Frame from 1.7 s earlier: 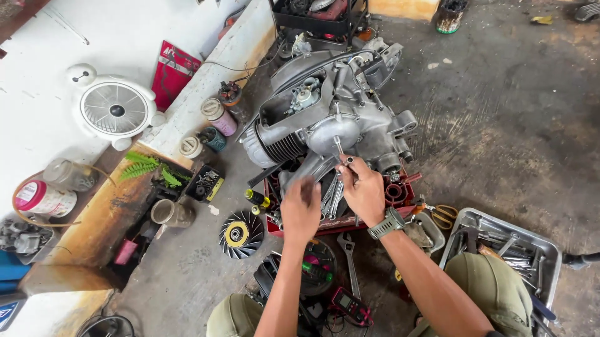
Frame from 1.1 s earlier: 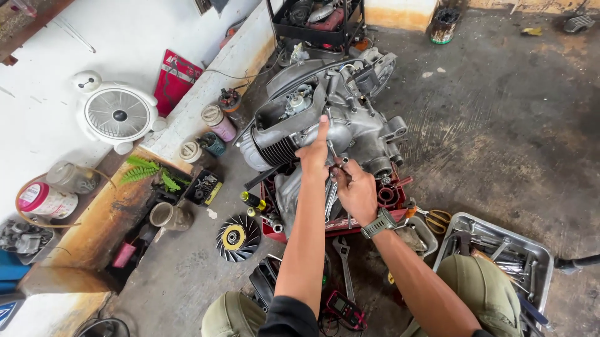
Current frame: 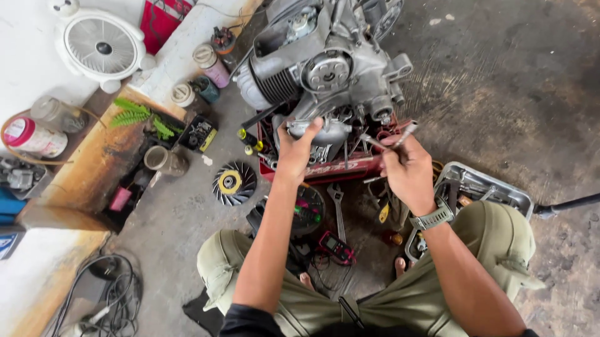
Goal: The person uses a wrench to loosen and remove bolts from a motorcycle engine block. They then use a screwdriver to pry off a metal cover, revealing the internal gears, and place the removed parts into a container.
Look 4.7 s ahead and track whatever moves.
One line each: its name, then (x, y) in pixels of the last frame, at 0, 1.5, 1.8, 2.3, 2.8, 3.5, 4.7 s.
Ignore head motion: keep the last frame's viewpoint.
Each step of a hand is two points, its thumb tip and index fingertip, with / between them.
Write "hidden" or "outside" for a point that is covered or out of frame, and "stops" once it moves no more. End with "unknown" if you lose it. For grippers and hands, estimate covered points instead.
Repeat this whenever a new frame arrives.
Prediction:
T-handle socket wrench: (390, 148) (343, 190) (348, 188) (341, 196) (322, 219) (324, 206) (324, 200)
round silver metal cover: (306, 127) (319, 205) (325, 200) (320, 207) (299, 221) (294, 211) (294, 211)
green-handled screwdriver: (304, 212) hidden (287, 209) (267, 211) (265, 210) (260, 203) (229, 205)
left hand: (320, 119)/(291, 120) (279, 195)/(298, 199) (299, 204)/(293, 216) (272, 206)/(265, 215) (274, 206)/(262, 212) (268, 208)/(258, 207) (228, 200)/(230, 200)
right hand: (390, 153)/(383, 144) (334, 197)/(341, 195) (339, 195)/(346, 200) (334, 203)/(341, 208) (314, 221)/(321, 221) (308, 214)/(319, 213) (321, 210)/(325, 205)

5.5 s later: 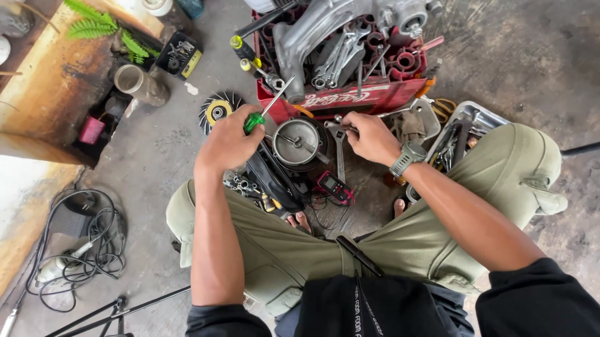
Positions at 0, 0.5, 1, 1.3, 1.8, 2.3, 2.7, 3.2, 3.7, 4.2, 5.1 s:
T-handle socket wrench: (344, 126) (369, 80) (321, 132) (342, 75) (322, 62) (311, 72) (308, 78) (309, 81) (311, 72) (313, 62) (313, 62)
green-handled screwdriver: (257, 119) (264, 123) (238, 110) (222, 102) (218, 96) (216, 96) (217, 96) (219, 97) (206, 93) (206, 95) (266, 73)
yellow and black screwdriver: (245, 51) (245, 51) (245, 51) (245, 51) (245, 51) (245, 51) (245, 51) (245, 51) (245, 51) (239, 23) (451, 7)
left hand: (262, 127)/(264, 111) (265, 134)/(266, 117) (243, 122)/(237, 102) (230, 111)/(220, 91) (225, 102)/(215, 87) (225, 105)/(213, 87) (226, 105)/(214, 86) (227, 105)/(215, 86) (216, 98)/(202, 84) (213, 100)/(206, 87) (272, 82)/(261, 60)
right hand: (348, 134)/(343, 123) (369, 92)/(366, 78) (322, 136)/(317, 129) (339, 84)/(335, 75) (319, 70)/(319, 65) (304, 86)/(305, 80) (301, 96)/(302, 85) (308, 102)/(306, 88) (250, 38)/(236, 26) (244, 37)/(227, 30) (487, 17)/(468, 2)

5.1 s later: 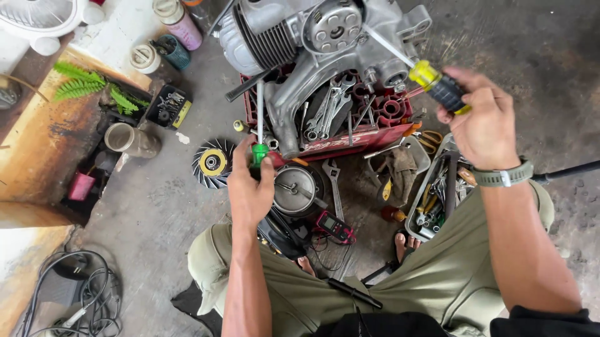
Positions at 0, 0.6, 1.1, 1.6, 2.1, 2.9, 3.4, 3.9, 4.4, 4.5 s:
green-handled screwdriver: (260, 151) (296, 97) (296, 85) (293, 85) (293, 85) (289, 84) (288, 110) (319, 172) (309, 165) (300, 155)
yellow and black screwdriver: (429, 79) (435, 29) (417, 9) (405, 3) outside outside (409, 61) (337, 168) (324, 161) (316, 151)
left hand: (266, 159)/(254, 138) (301, 103)/(293, 95) (304, 89)/(291, 81) (299, 88)/(288, 87) (298, 86)/(289, 89) (296, 87)/(284, 86) (297, 114)/(283, 117) (328, 167)/(315, 170) (339, 158)/(315, 155) (328, 144)/(306, 145)
right hand: (465, 94)/(445, 80) (440, 36)/(451, 19) (423, 16)/outside (387, 11)/(428, 4) (389, 8)/(436, 4) (389, 1)/outside (404, 56)/(412, 77) (339, 180)/(338, 166) (352, 131)/(352, 126) (350, 82)/(368, 77)

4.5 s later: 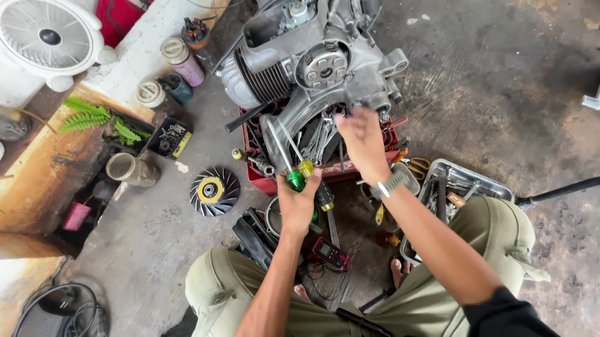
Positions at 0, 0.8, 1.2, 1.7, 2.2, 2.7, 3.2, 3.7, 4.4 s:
green-handled screwdriver: (294, 178) (273, 142) (264, 145) (269, 154) (253, 175) (237, 203) (204, 220) (184, 226) (196, 224)
yellow and black screwdriver: (309, 173) (286, 134) (277, 137) (283, 146) (268, 167) (254, 193) (220, 210) (199, 212) (210, 212)
round clutch gear assembly: (324, 69) (322, 60) (320, 57) (323, 92) (352, 146) (346, 192) (290, 217) (279, 219) (281, 218)
left hand: (320, 167)/(300, 169) (294, 128)/(279, 134) (286, 132)/(273, 138) (293, 142)/(272, 148) (278, 162)/(259, 164) (269, 190)/(246, 184) (229, 207)/(206, 204) (206, 210)/(189, 206) (218, 212)/(197, 208)
right hand: (338, 112)/(354, 108) (299, 68)/(344, 50) (296, 65)/(338, 54) (302, 104)/(343, 81) (354, 142)/(362, 123) (355, 185)/(346, 180) (294, 207)/(301, 205) (285, 211)/(296, 204) (288, 209)/(294, 205)

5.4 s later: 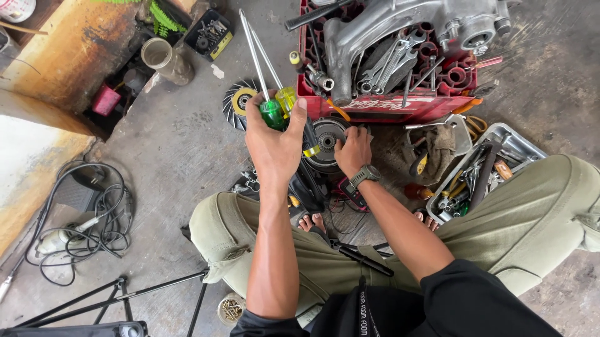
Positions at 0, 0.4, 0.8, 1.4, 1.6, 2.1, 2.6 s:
green-handled screwdriver: (271, 112) (297, 112) (371, 139) (391, 136) (400, 134) (387, 107) (428, 84)
yellow and black screwdriver: (289, 102) (314, 104) (389, 137) (410, 137) (435, 127) (511, 74) (502, 54)
left hand: (302, 102)/(272, 95) (327, 106)/(300, 97) (384, 129)/(380, 126) (397, 137)/(382, 128) (392, 130)/(391, 127) (382, 129)/(376, 101) (425, 96)/(419, 75)
right hand: (340, 140)/(348, 136) (347, 138)/(348, 138) (399, 134)/(385, 120) (400, 151)/(410, 121) (428, 153)/(439, 115) (519, 86)/(564, 66) (498, 59)/(525, 33)

